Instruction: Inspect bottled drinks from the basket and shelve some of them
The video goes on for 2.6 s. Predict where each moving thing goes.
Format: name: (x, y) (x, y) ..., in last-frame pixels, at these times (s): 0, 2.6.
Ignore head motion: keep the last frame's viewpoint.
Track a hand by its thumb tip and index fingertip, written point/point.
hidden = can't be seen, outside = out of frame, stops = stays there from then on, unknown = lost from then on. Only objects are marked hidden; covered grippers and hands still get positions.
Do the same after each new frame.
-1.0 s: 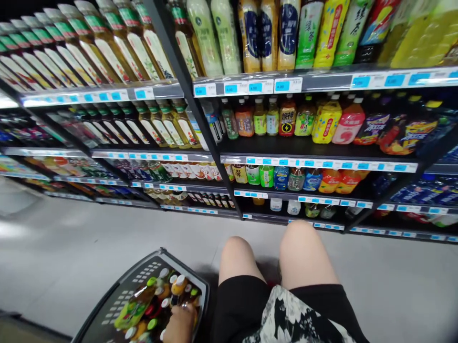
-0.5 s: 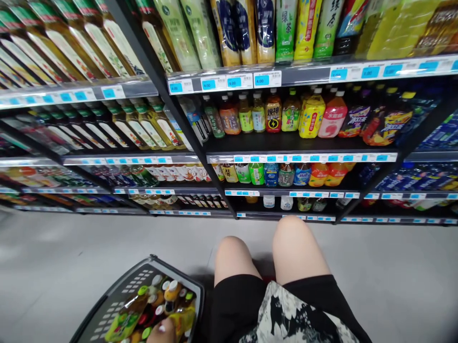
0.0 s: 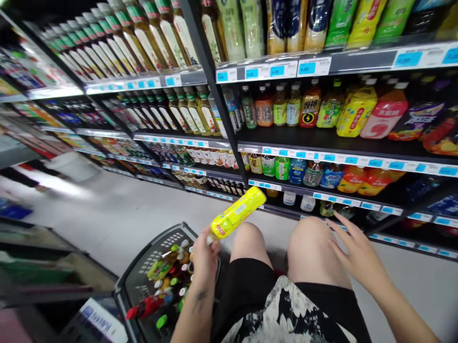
small yellow iced tea bottle with white cap: (238, 213) (273, 171)
left hand: (215, 227)/(217, 230) (245, 226)/(245, 229)
right hand: (328, 241)/(325, 224) (268, 174)/(269, 175)

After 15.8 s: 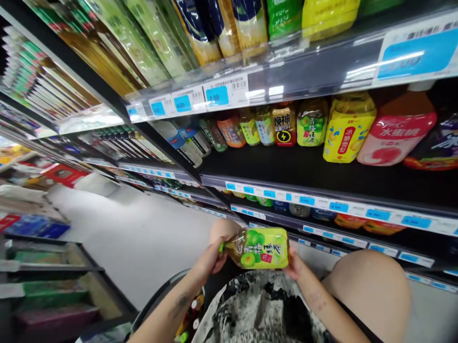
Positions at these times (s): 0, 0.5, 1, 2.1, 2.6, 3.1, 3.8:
large green plum tea bottle with lime cap: (258, 248) (270, 248) (266, 255) (266, 268) (275, 276) (269, 263) (262, 263)
left hand: (231, 231)/(223, 257) (247, 210)/(243, 218) (253, 217)/(250, 215) (253, 239)/(255, 211) (282, 274)/(291, 247) (262, 231)/(264, 239) (251, 237)/(253, 234)
right hand: (288, 248)/(271, 242) (305, 244)/(269, 249) (299, 256)/(261, 257) (277, 304)/(280, 250) unknown

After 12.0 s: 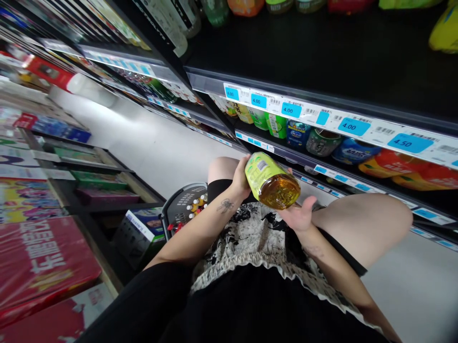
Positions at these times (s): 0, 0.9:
large green plum tea bottle with lime cap: (271, 180) (276, 192)
left hand: (249, 154)/(259, 161) (281, 184)/(269, 157)
right hand: (315, 194)/(274, 169) (318, 181)/(294, 158)

